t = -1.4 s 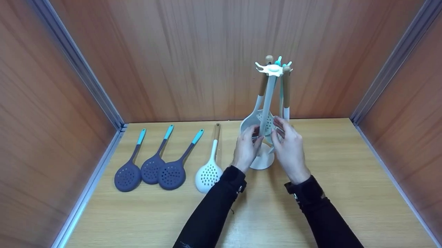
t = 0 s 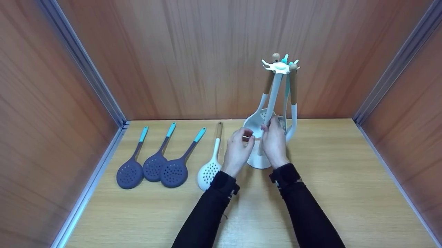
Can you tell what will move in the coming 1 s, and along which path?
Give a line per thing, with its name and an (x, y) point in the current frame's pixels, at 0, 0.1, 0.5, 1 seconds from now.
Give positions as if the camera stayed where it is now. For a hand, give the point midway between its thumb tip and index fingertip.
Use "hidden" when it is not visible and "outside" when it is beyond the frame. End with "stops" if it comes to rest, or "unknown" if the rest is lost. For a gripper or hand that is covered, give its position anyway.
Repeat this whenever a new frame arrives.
left hand: (250, 135) (247, 134) (240, 136) (229, 138)

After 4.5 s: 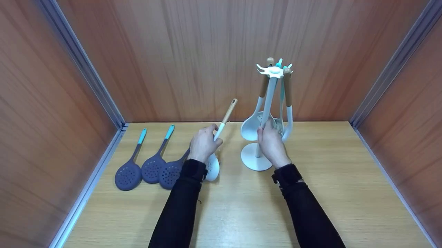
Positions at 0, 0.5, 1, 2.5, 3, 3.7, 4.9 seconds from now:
white skimmer with wooden handle: (216, 137) (216, 133) (216, 129) (219, 118) (220, 113) (222, 108) (231, 98)
left hand: (215, 135) (215, 131) (215, 128) (217, 118) (217, 114) (220, 109) (227, 99)

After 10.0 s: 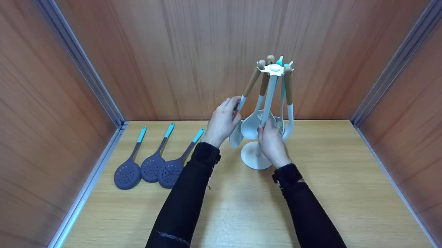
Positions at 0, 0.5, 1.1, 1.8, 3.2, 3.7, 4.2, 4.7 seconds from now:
left hand: (237, 105) (235, 107) (226, 114) (222, 122) (213, 131) (205, 134) (197, 137) (191, 145)

